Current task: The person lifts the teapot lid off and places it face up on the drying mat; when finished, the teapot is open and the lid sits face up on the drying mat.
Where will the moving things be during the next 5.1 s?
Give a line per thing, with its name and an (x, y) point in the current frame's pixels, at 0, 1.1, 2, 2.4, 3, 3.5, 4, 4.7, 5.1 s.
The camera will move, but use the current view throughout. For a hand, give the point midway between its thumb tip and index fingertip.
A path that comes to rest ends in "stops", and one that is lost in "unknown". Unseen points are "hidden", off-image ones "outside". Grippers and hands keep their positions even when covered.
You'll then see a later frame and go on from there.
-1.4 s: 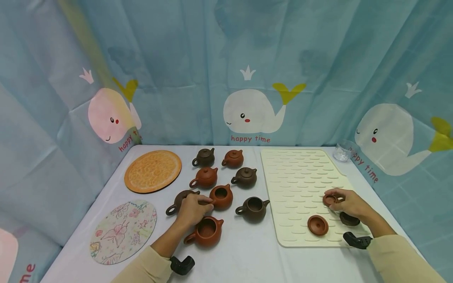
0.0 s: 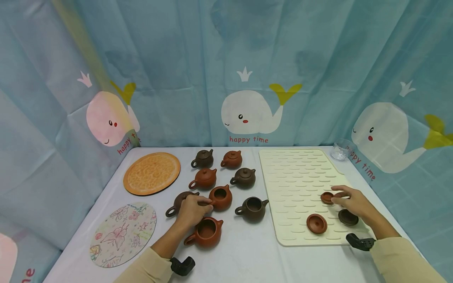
left hand: (207, 206) (176, 185) (162, 197) (162, 202) (165, 206) (167, 207) stops
right hand: (329, 195) (324, 178) (295, 173) (276, 171) (244, 169) (219, 173) (202, 181) (182, 192) (178, 196)

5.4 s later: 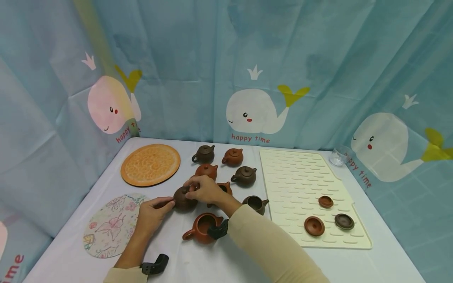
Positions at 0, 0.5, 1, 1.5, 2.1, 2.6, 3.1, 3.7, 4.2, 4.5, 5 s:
dark brown clay teapot lid: (184, 193) (184, 193) (184, 192) (186, 185) (199, 183) (216, 182) (226, 187) (252, 188) (271, 188) (280, 187) (295, 187)
right hand: (179, 193) (177, 193) (179, 190) (185, 186) (198, 179) (211, 182) (222, 187) (246, 190) (266, 191) (276, 189) (291, 189)

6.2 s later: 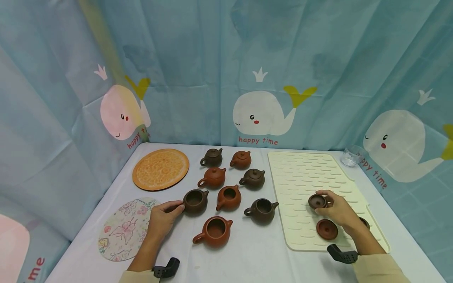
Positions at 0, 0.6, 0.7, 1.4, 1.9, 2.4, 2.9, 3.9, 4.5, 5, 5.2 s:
left hand: (178, 206) (178, 206) (178, 206) (172, 200) (164, 187) (176, 170) (205, 160) (237, 167) (240, 173) (240, 177) (241, 179)
right hand: (313, 203) (311, 205) (311, 205) (314, 202) (320, 187) (315, 177) (300, 165) (262, 161) (253, 169) (251, 172) (251, 173)

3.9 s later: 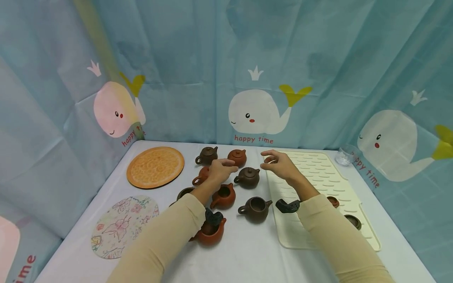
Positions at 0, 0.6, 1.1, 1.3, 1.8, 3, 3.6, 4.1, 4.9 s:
small dark brown clay teapot lid: (248, 172) (248, 172) (248, 172) (248, 172) (248, 172) (254, 167) (260, 166) (271, 164) (295, 163)
left hand: (232, 166) (235, 172) (235, 176) stops
right hand: (257, 160) (247, 167) (246, 171) (245, 171) (245, 172) (252, 165) (254, 165) (264, 166) (289, 165)

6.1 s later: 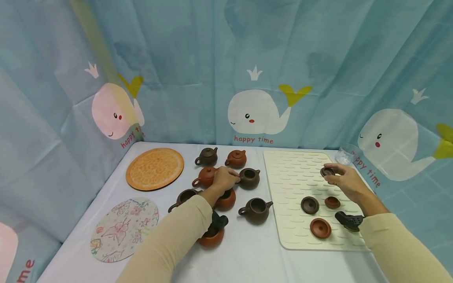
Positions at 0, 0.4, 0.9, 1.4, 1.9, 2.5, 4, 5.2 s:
small dark brown clay teapot lid: (328, 171) (328, 176) (327, 180) (325, 182) (323, 183) stops
left hand: (235, 179) (235, 179) (235, 179) (235, 179) (236, 179) (235, 179) (201, 159) (193, 176)
right hand: (322, 171) (322, 176) (321, 182) (320, 184) (317, 186) (318, 184) (317, 166) (281, 165)

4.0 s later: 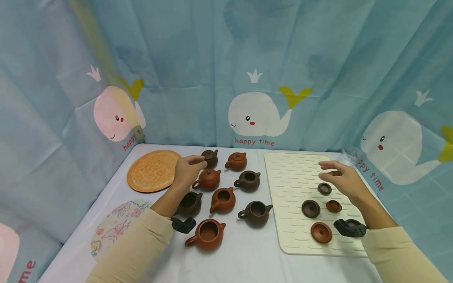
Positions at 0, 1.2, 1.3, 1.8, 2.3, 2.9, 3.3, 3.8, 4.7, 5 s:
left hand: (200, 161) (193, 178) (193, 179) stops
right hand: (317, 169) (281, 168) (276, 167) (255, 163) (232, 163) (214, 169) (208, 170) (203, 171) (202, 172) (205, 170)

